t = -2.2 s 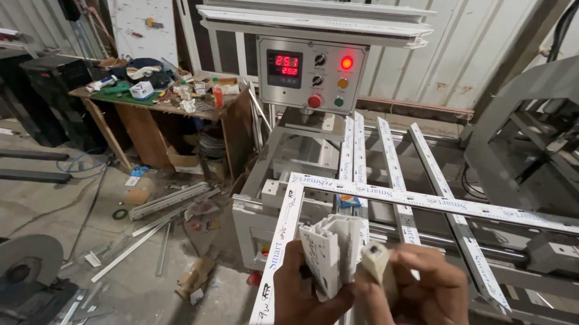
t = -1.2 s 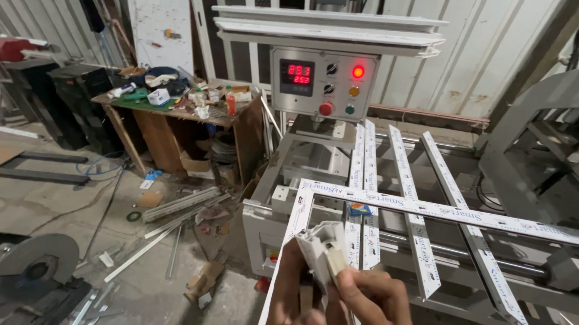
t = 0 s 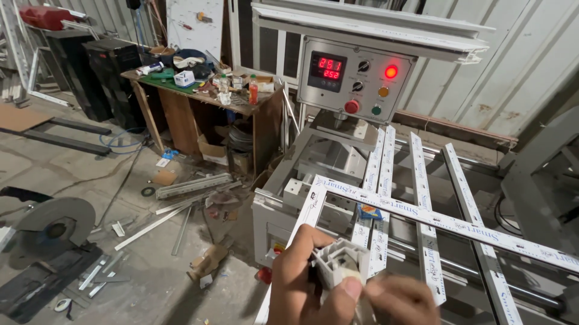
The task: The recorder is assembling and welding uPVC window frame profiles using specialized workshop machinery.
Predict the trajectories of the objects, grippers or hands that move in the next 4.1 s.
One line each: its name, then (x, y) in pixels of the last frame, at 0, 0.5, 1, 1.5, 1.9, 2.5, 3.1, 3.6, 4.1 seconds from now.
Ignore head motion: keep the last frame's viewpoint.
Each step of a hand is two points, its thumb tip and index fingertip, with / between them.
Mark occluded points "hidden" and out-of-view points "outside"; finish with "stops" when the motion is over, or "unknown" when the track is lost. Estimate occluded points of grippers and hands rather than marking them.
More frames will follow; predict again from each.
short white mitred uPVC profile: (341, 265) (343, 271) (336, 263) (331, 263) (263, 249) (465, 182) (298, 311) (312, 281) (303, 282)
small beige insert block: (351, 275) (349, 274) (339, 261) (332, 261) hidden hidden hidden hidden hidden
small beige insert block with black end: hidden hidden hidden hidden hidden (201, 322) (318, 264) (370, 270) (389, 293)
left hand: (349, 279)/(342, 264) (352, 283)/(351, 237) (337, 275)/(343, 235) (331, 274)/(335, 233) (212, 226)/(224, 193) (188, 271)/(202, 251) (302, 319)/(306, 276) (339, 301)/(301, 237) (327, 296)/(288, 234)

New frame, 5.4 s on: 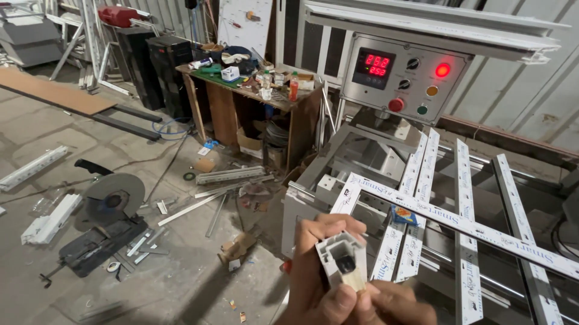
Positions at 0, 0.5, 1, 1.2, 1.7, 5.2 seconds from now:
short white mitred uPVC profile: (341, 257) (343, 254) (343, 255) (339, 249) (342, 251) (460, 233)
small beige insert block with black end: (352, 274) (353, 264) (347, 260) (339, 249) (339, 253) hidden
left hand: (345, 280)/(340, 229) (352, 267)/(342, 236) (350, 265)/(347, 229) (344, 254)/(343, 220) (347, 261)/(345, 227) unknown
right hand: (364, 289)/(381, 288) (371, 288)/(387, 285) (396, 256)/(386, 230) (371, 279)/(350, 209) (354, 272)/(347, 216) outside

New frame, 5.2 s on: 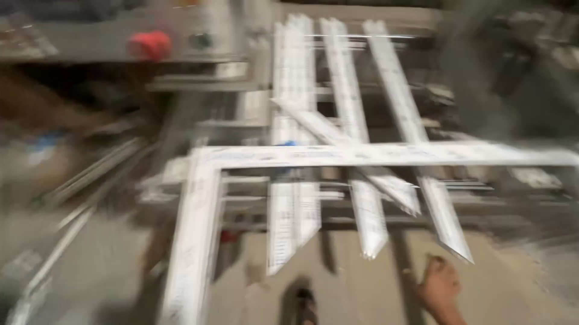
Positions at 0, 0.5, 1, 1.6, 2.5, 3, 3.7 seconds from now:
welded rectangular uPVC window frame: (380, 155) (380, 155) outside outside outside outside outside
right hand: (407, 269)/(432, 252) outside outside outside outside outside outside

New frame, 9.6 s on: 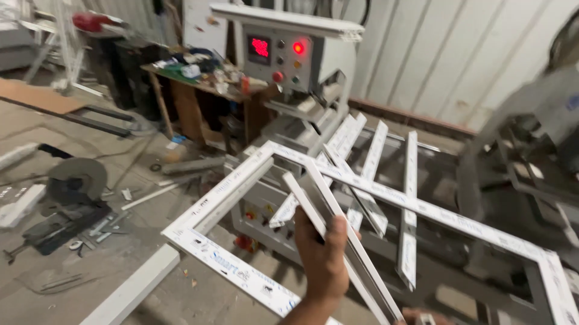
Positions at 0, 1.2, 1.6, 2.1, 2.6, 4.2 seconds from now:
white mitred uPVC profile: (342, 248) (354, 267) (361, 252) (361, 248) (364, 246) (359, 273)
small beige insert block: hidden (374, 296) (370, 265) (368, 254) (368, 249) hidden
left hand: (336, 218)/(329, 202) (357, 284)/(348, 248) (361, 287)/(351, 213) (372, 264)/(359, 231) (372, 256)/(367, 216) unknown

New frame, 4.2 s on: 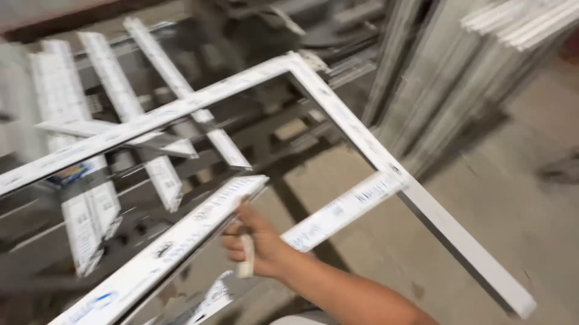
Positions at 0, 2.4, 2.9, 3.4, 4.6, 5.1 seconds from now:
white mitred uPVC profile: (158, 257) (248, 315) (290, 310) outside outside outside
right hand: (243, 204)/(233, 221) (273, 322)/(277, 301) (317, 317)/(333, 304) (328, 287)/(335, 273) (284, 308)/(267, 298) unknown

